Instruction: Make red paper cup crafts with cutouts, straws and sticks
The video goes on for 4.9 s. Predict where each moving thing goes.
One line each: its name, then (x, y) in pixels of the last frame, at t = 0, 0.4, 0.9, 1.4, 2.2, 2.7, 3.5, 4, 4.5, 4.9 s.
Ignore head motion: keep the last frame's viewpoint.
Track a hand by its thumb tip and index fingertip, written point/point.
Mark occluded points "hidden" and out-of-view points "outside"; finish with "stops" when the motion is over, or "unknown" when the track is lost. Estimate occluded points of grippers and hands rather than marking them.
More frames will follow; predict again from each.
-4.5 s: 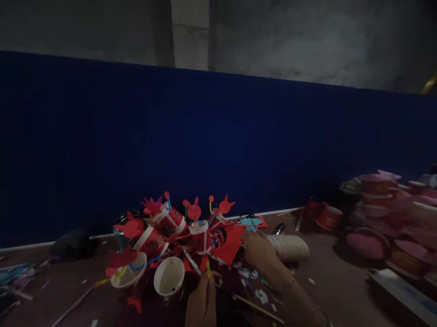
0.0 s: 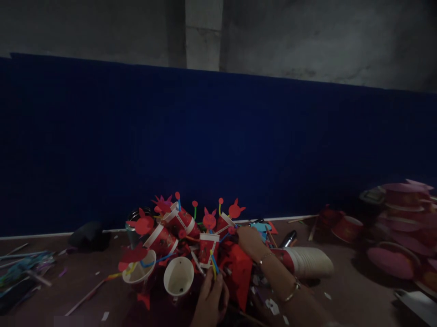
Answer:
bunch of coloured straws: (215, 268) (215, 267) (214, 267) (214, 267) (217, 269) (219, 269) (220, 272) (222, 276) (226, 282) (225, 280)
left hand: (221, 273)/(222, 270) (221, 272)/(224, 271) (221, 271)/(224, 272) (219, 270)/(215, 268) (219, 273)/(221, 265) (220, 274)/(222, 269) (223, 275)/(232, 277) (224, 271)/(232, 276) (227, 277)/(234, 284) (228, 280)/(235, 288)
right hand: (239, 236)/(239, 238) (233, 232)/(234, 226) (238, 229)/(235, 228) (258, 206)/(256, 210) (218, 267)/(217, 264) (214, 266)/(217, 265) (216, 260)/(223, 260) (217, 262)/(222, 261) (215, 269)/(221, 268) (217, 270)/(224, 273)

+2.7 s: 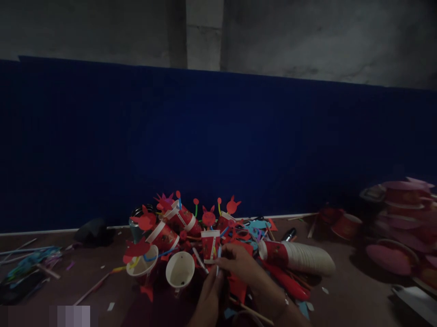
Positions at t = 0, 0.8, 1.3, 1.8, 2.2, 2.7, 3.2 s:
bunch of coloured straws: (219, 264) (221, 266) (223, 270) (226, 276) (225, 275) stops
left hand: (220, 269)/(222, 264) (223, 269)/(232, 272) (224, 266)/(232, 271) (227, 271)/(234, 278) (228, 274)/(235, 282) (230, 270)/(232, 276) (229, 266)/(232, 274)
right hand: (215, 261)/(218, 260) (217, 255)/(224, 256) (217, 257)/(223, 257) (215, 264)/(221, 263) (217, 265)/(224, 267) (218, 262)/(213, 253) (216, 255)/(210, 254)

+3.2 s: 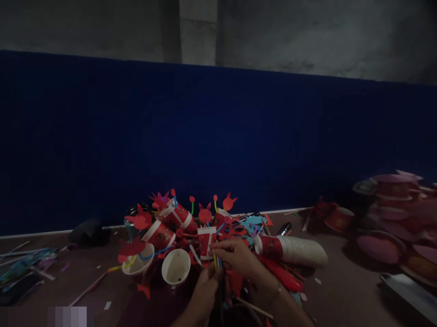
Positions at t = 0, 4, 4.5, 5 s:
bunch of coloured straws: (218, 269) hidden (172, 269) (193, 271)
open paper cup with white inside: (176, 268) (172, 258) (177, 258) (177, 258)
right hand: (212, 251)/(206, 250) (181, 272)/(175, 255) (204, 267)/(203, 267) (206, 269)/(205, 278)

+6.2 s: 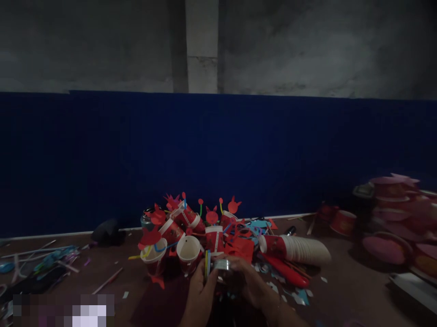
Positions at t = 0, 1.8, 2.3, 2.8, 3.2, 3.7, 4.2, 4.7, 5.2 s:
bunch of coloured straws: (208, 266) (217, 273) (216, 272) (213, 270) (215, 271) (213, 268) (207, 265) stops
left hand: (217, 266)/(216, 256) (227, 277)/(228, 267) (225, 277)/(226, 265) (223, 271)/(223, 261) (225, 275)/(225, 261) (222, 270)/(222, 261) (219, 266)/(217, 257) (219, 267)/(220, 260) (216, 263)/(216, 266)

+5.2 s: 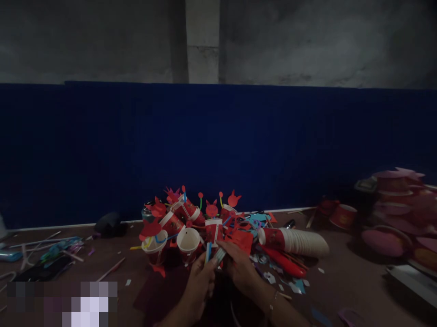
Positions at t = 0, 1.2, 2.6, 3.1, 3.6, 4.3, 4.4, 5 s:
left hand: (216, 253)/(216, 257) (218, 256)/(217, 259) (218, 256)/(217, 257) (217, 259)/(217, 259) (217, 265)/(217, 260) (216, 264)/(219, 259) unknown

